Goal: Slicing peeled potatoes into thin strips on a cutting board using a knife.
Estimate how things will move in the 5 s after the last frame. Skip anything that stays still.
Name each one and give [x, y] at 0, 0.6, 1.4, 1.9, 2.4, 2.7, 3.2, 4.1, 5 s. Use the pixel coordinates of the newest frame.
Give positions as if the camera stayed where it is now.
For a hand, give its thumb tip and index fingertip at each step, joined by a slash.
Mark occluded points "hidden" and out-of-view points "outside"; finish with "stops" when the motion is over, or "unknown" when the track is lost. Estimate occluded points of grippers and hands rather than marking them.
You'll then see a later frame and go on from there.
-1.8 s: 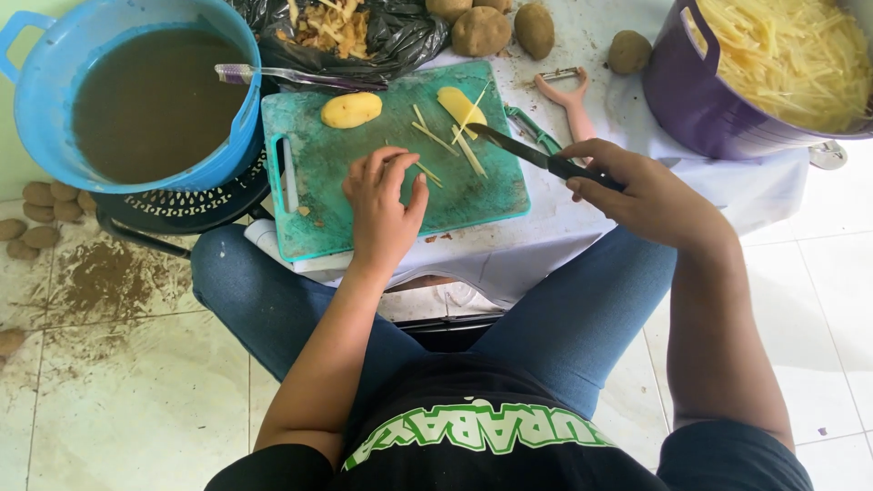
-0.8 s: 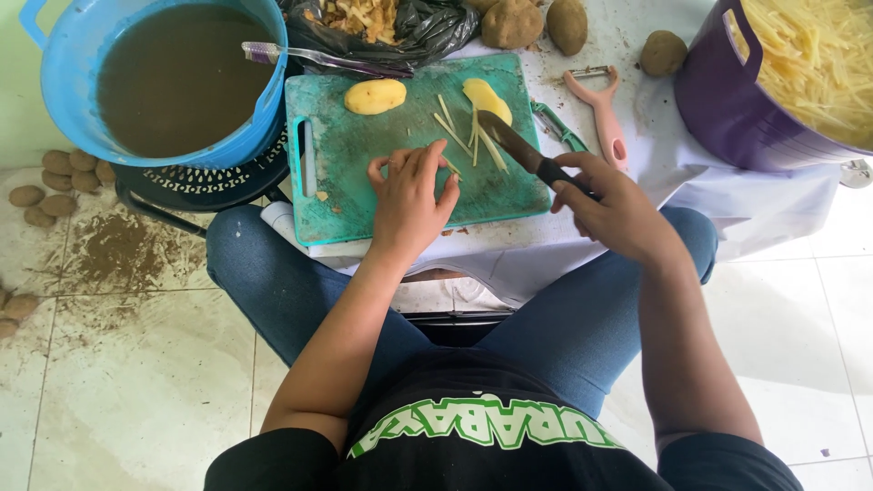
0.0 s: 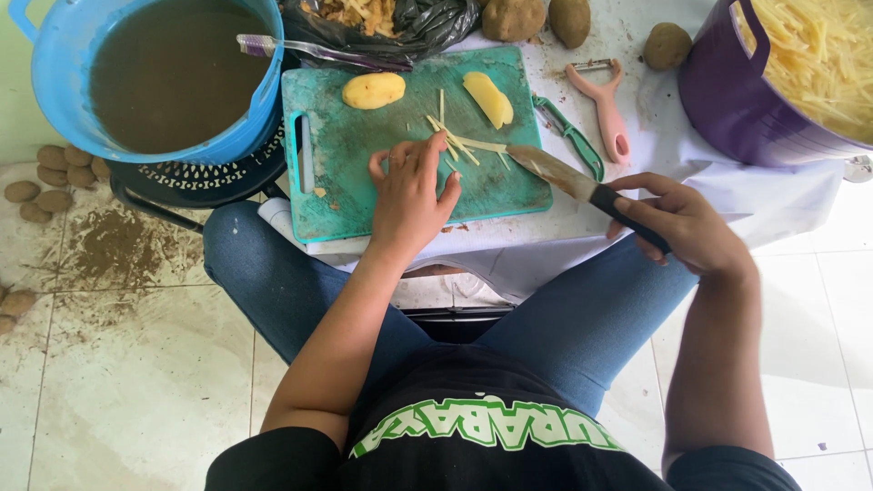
black-handled kitchen knife: [587, 190] [522, 170] [829, 58] [845, 47] [563, 119] [508, 111] [557, 145] [590, 218] [550, 193]
few thin potato strips: hidden hidden [456, 146] [456, 146] [456, 146] [456, 146] [456, 146] [454, 160] [457, 175]
left hand: [452, 172]/[443, 134] [454, 168]/[445, 127] [443, 162]/[430, 123] [441, 163]/[428, 126] [435, 163]/[421, 128] [435, 161]/[420, 127] [427, 165]/[414, 128] [429, 153]/[429, 116] [448, 176]/[446, 174]
right hand: [623, 205]/[605, 186] [557, 182]/[541, 170] [832, 90]/[860, 40] [838, 77]/[862, 39] [612, 143]/[601, 110] [536, 144]/[529, 110] [601, 177]/[580, 147] [632, 247]/[614, 218] [595, 201]/[578, 189]

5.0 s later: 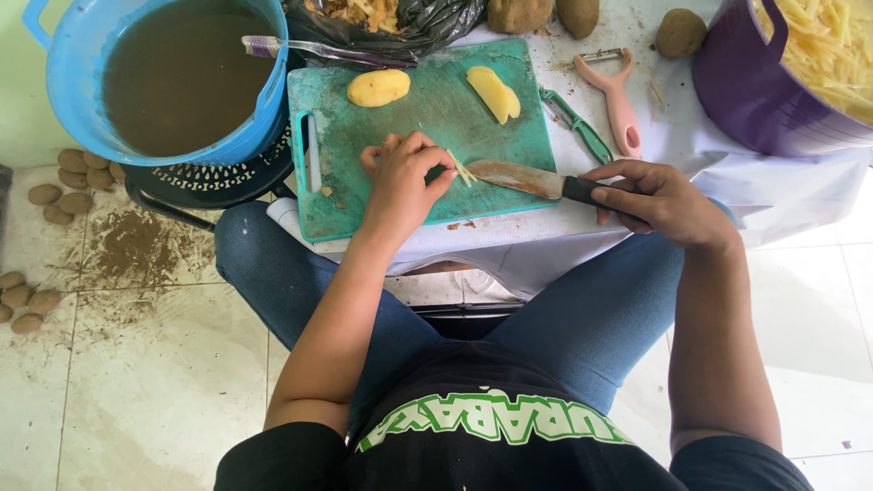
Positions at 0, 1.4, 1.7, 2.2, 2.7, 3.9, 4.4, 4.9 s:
black-handled kitchen knife: [557, 185] [834, 28] [858, 21] [846, 18] [815, 27] [553, 93] [558, 93] [529, 107]
peeled potato slice: [490, 95] [490, 95] [490, 95] [490, 95] [490, 95] [490, 95] [482, 84] [436, 162]
left hand: [452, 171]/[450, 169] [421, 142]/[421, 137] [421, 142]/[421, 138] [421, 143]/[423, 139] [422, 144]/[422, 140] [459, 107]/[472, 93] [478, 92]/[477, 88] [424, 167]/[432, 160]
right hand: [602, 193]/[585, 181] [843, 74]/[849, 22] [862, 66]/outside [853, 68]/[869, 15] [830, 78]/[833, 26] [563, 145]/[578, 113] [561, 147]/[579, 116] [556, 176]/[553, 137]

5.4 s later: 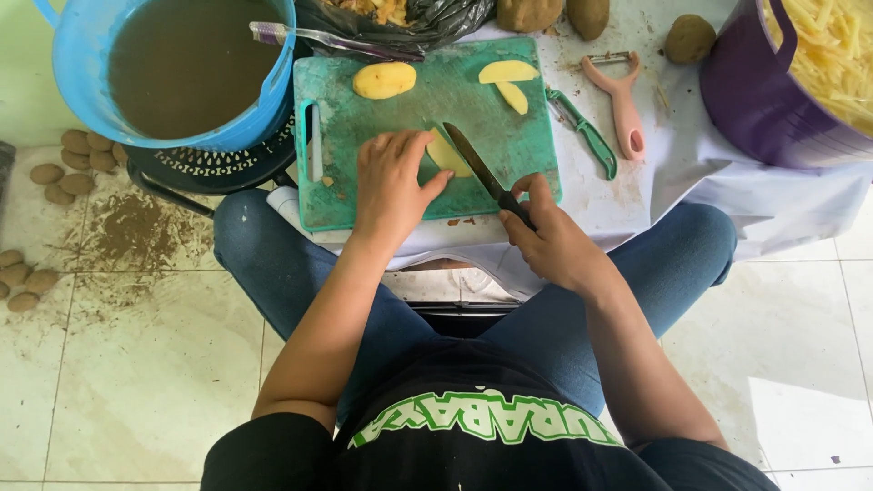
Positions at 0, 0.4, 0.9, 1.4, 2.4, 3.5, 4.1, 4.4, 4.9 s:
black-handled kitchen knife: [491, 183] [473, 168] [466, 155] [501, 196] [498, 202] [490, 195] [472, 168] [465, 157] [482, 164]
left hand: [450, 171]/[431, 137] [442, 156]/[436, 148] [446, 145]/[439, 148] [442, 145]/[437, 150] [442, 144]/[439, 150] [443, 146]/[439, 154] [448, 143]/[439, 154] [445, 141]/[437, 153] [445, 148]/[438, 157]
right hand: [507, 211]/[516, 193] [495, 197]/[482, 160] [489, 182]/[470, 154] [527, 236]/[512, 206] [520, 239]/[508, 208] [511, 232]/[499, 202] [494, 199]/[478, 171] [484, 191]/[470, 162] [502, 196]/[487, 169]

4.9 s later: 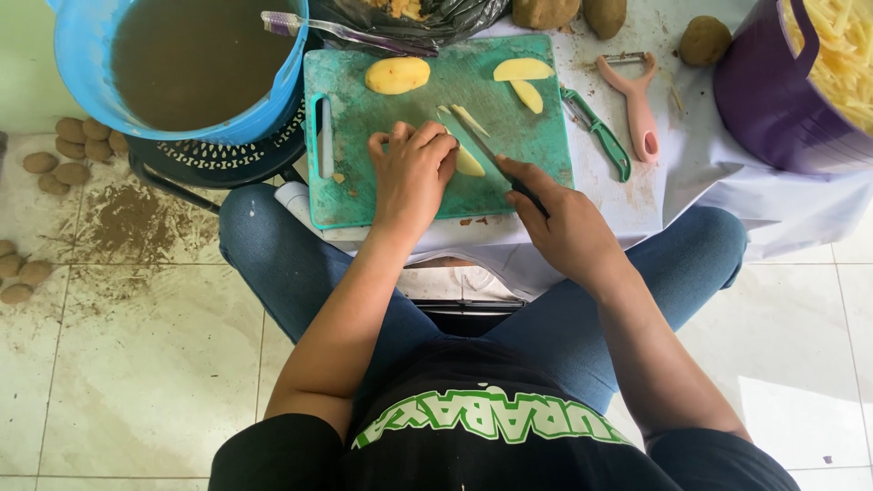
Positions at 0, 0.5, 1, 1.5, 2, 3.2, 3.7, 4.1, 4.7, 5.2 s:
black-handled kitchen knife: [496, 161] [476, 157] [504, 177] [488, 161] [516, 190] [510, 174] [489, 167] [510, 190] [491, 168] [518, 197]
right hand: [517, 193]/[501, 166] [496, 191]/[482, 162] [528, 215]/[516, 186] [507, 195]/[492, 167] [542, 226]/[529, 197] [530, 211]/[516, 180] [511, 201]/[495, 172] [531, 224]/[517, 194] [514, 200]/[496, 173] [543, 232]/[526, 200]

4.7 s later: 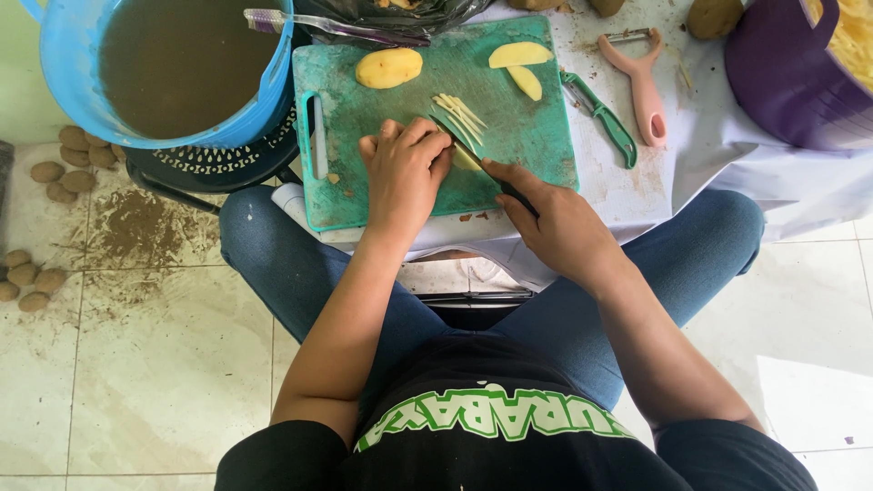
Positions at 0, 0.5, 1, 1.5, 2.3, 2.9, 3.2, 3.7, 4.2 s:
black-handled kitchen knife: [482, 164] [510, 192] [487, 165] [487, 166] [489, 167] [481, 158] [470, 149] [497, 180] [486, 172]
right hand: [506, 195]/[487, 168] [536, 227]/[518, 195] [510, 194]/[493, 164] [507, 206]/[491, 174] [508, 194]/[491, 163] [501, 187]/[485, 158] [489, 184]/[472, 152] [519, 214]/[504, 183] [507, 202]/[489, 171]

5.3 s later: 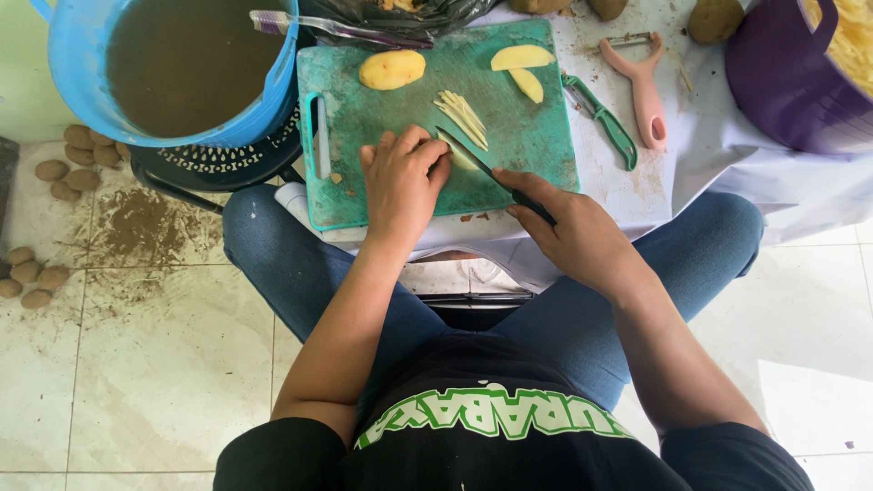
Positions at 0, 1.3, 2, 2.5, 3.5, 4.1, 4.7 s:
black-handled kitchen knife: [495, 176] [488, 177] [497, 170] [478, 170] [527, 203] [504, 192] [471, 162]
right hand: [516, 205]/[499, 172] [506, 206]/[488, 174] [519, 203]/[504, 172] [502, 203]/[485, 172] [544, 236]/[530, 202] [515, 224]/[501, 185] [489, 205]/[476, 173]

